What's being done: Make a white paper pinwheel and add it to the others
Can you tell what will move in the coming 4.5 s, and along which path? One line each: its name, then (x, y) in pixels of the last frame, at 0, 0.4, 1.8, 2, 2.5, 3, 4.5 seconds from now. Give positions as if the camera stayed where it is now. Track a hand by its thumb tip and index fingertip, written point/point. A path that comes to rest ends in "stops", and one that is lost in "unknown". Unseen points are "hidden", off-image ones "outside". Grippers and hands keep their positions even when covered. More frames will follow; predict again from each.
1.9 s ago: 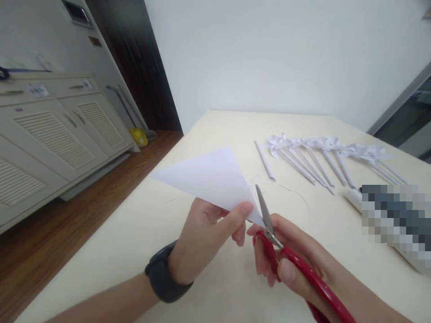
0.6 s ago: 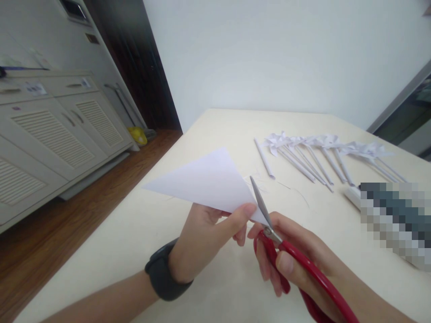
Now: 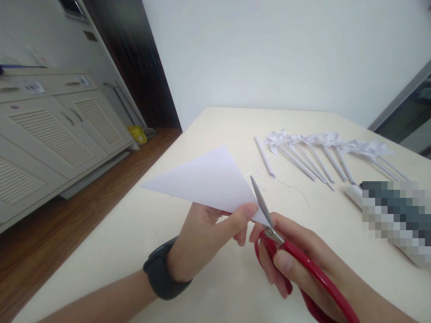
white paper sheet: (212, 180) (211, 181) (255, 213) (255, 222) (255, 217) (248, 210) (260, 236)
red-handled scissors: (286, 249) (287, 248) (300, 210) (294, 215) (288, 216) (292, 215) (301, 207)
left hand: (254, 206)/(250, 222) (255, 207)/(247, 226) (284, 263)/(279, 264) (290, 264)/(289, 237) (275, 232)/(277, 206) (266, 221)/(271, 202) (274, 223)/(272, 225)
right hand: (267, 251)/(257, 249) (264, 248)/(254, 255) (280, 223)/(280, 200) (274, 230)/(276, 206) (276, 232)/(273, 220) (280, 233)/(275, 211) (283, 216)/(286, 199)

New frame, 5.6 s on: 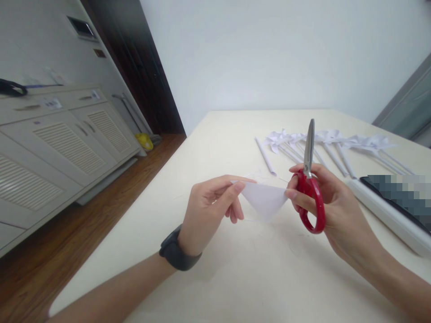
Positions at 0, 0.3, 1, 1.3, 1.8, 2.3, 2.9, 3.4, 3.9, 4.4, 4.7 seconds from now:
white paper sheet: (264, 198) (272, 189) (266, 191) (263, 207) (235, 180) (226, 193) (201, 183) stops
red-handled scissors: (309, 183) (312, 179) (315, 174) (303, 182) (284, 207) (284, 211) (288, 221) (285, 227) stops
left hand: (244, 185)/(256, 185) (237, 179)/(262, 192) (267, 214)/(269, 223) (271, 226)/(270, 227) (257, 199)/(256, 198) (264, 214)/(258, 238) (247, 196)/(240, 225) (246, 194)/(236, 225) stops
right hand: (289, 189)/(292, 174) (294, 184)/(297, 170) (296, 182)/(298, 167) (287, 190)/(289, 173) (267, 222)/(272, 199) (267, 223)/(271, 204) (288, 229)/(270, 230) (281, 232)/(268, 236) (279, 228)/(266, 235) (277, 230)/(268, 238) (278, 231)/(268, 240)

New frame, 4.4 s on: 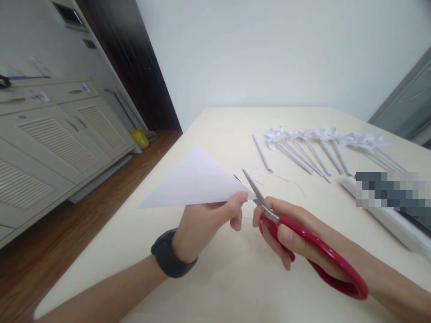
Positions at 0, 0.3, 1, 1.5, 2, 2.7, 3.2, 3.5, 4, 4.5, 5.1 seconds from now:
white paper sheet: (197, 181) (197, 181) (196, 181) (205, 184) (209, 187) (256, 222) (258, 218) (259, 216) (252, 204) (254, 208) (261, 203)
red-handled scissors: (280, 223) (280, 223) (281, 225) (289, 217) (281, 228) (293, 199) (281, 186) (275, 194) (282, 188) stops
left hand: (243, 193)/(233, 226) (242, 194)/(230, 226) (244, 194)/(232, 225) (248, 201)/(235, 234) (253, 202)/(238, 238) (276, 256)/(271, 253) (272, 236)/(272, 230) (275, 237)/(273, 226) (266, 225)/(256, 190) (273, 237)/(257, 180) (271, 228)/(268, 183)
right hand: (274, 227)/(265, 235) (275, 228)/(264, 237) (266, 233)/(262, 239) (299, 218)/(267, 225) (274, 237)/(265, 245) (272, 207)/(275, 195) (280, 192)/(277, 179) (279, 196)/(277, 197) (271, 197)/(272, 214) (265, 219)/(267, 216) (278, 207)/(270, 198)

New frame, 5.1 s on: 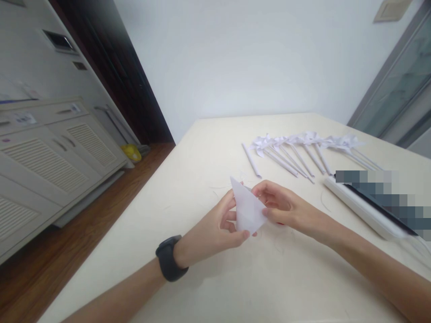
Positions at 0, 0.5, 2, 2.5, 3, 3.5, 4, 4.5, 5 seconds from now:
white paper sheet: (247, 208) (254, 218) (240, 214) (247, 209) (255, 230) (258, 225) (251, 209) (246, 197) (244, 195)
left hand: (256, 231)/(253, 189) (245, 221)/(243, 184) (239, 204)/(253, 203) (255, 220)/(261, 218) (257, 227)/(267, 243) (257, 240)/(263, 245) (249, 223)/(258, 229) (243, 211)/(248, 220) (243, 211)/(249, 220)
right hand: (262, 211)/(255, 203) (259, 205)/(259, 210) (256, 227)/(237, 202) (252, 225)/(243, 195) (250, 223)/(253, 222) (253, 218)/(259, 220) (256, 217)/(261, 218) (260, 196)/(271, 210) (262, 198)/(269, 211)

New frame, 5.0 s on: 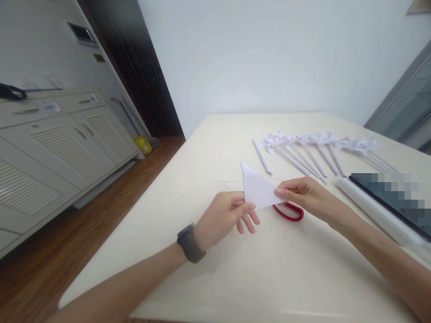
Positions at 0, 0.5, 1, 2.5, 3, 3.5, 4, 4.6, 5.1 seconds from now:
white paper sheet: (257, 189) (277, 223) (280, 238) (262, 182) (258, 195) (249, 208) (260, 207) (268, 209) (258, 203)
left hand: (256, 204)/(261, 213) (269, 232)/(262, 243) (272, 245)/(274, 254) (254, 189)/(259, 192) (248, 191)/(256, 171) (254, 197)/(256, 190) (256, 194)/(260, 184) (264, 204)/(269, 195) (263, 205)/(262, 204)
right hand: (275, 193)/(281, 206) (269, 203)/(275, 212) (272, 196)/(277, 213) (280, 187)/(285, 199) (277, 195)/(287, 210) (270, 201)/(277, 219) (271, 197)/(265, 198) (271, 197)/(268, 204) (274, 189)/(274, 207)

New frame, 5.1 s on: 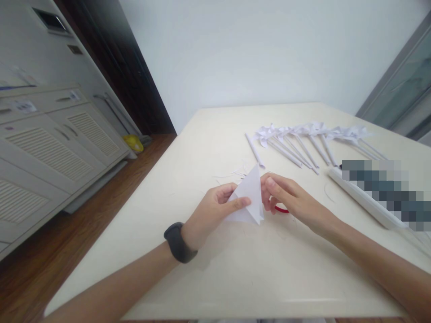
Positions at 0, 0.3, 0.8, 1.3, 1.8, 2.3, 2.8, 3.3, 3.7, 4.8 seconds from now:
white paper sheet: (249, 197) (238, 190) (236, 197) (235, 193) (236, 196) (235, 196) (236, 196) (235, 194) (239, 196) (235, 206)
left hand: (252, 199)/(253, 198) (245, 191)/(246, 189) (250, 198)/(249, 190) (247, 195)/(247, 187) (246, 198)/(247, 187) (245, 197)/(245, 185) (245, 196)/(246, 186) (246, 197)/(245, 184) (250, 200)/(251, 187) (231, 178)/(237, 189)
right hand: (263, 182)/(264, 200) (251, 209)/(262, 214) (257, 198)/(261, 209) (255, 202)/(259, 208) (257, 198)/(262, 211) (257, 199)/(261, 210) (256, 202)/(260, 208) (259, 198)/(265, 208) (256, 204)/(269, 211) (253, 212)/(267, 217)

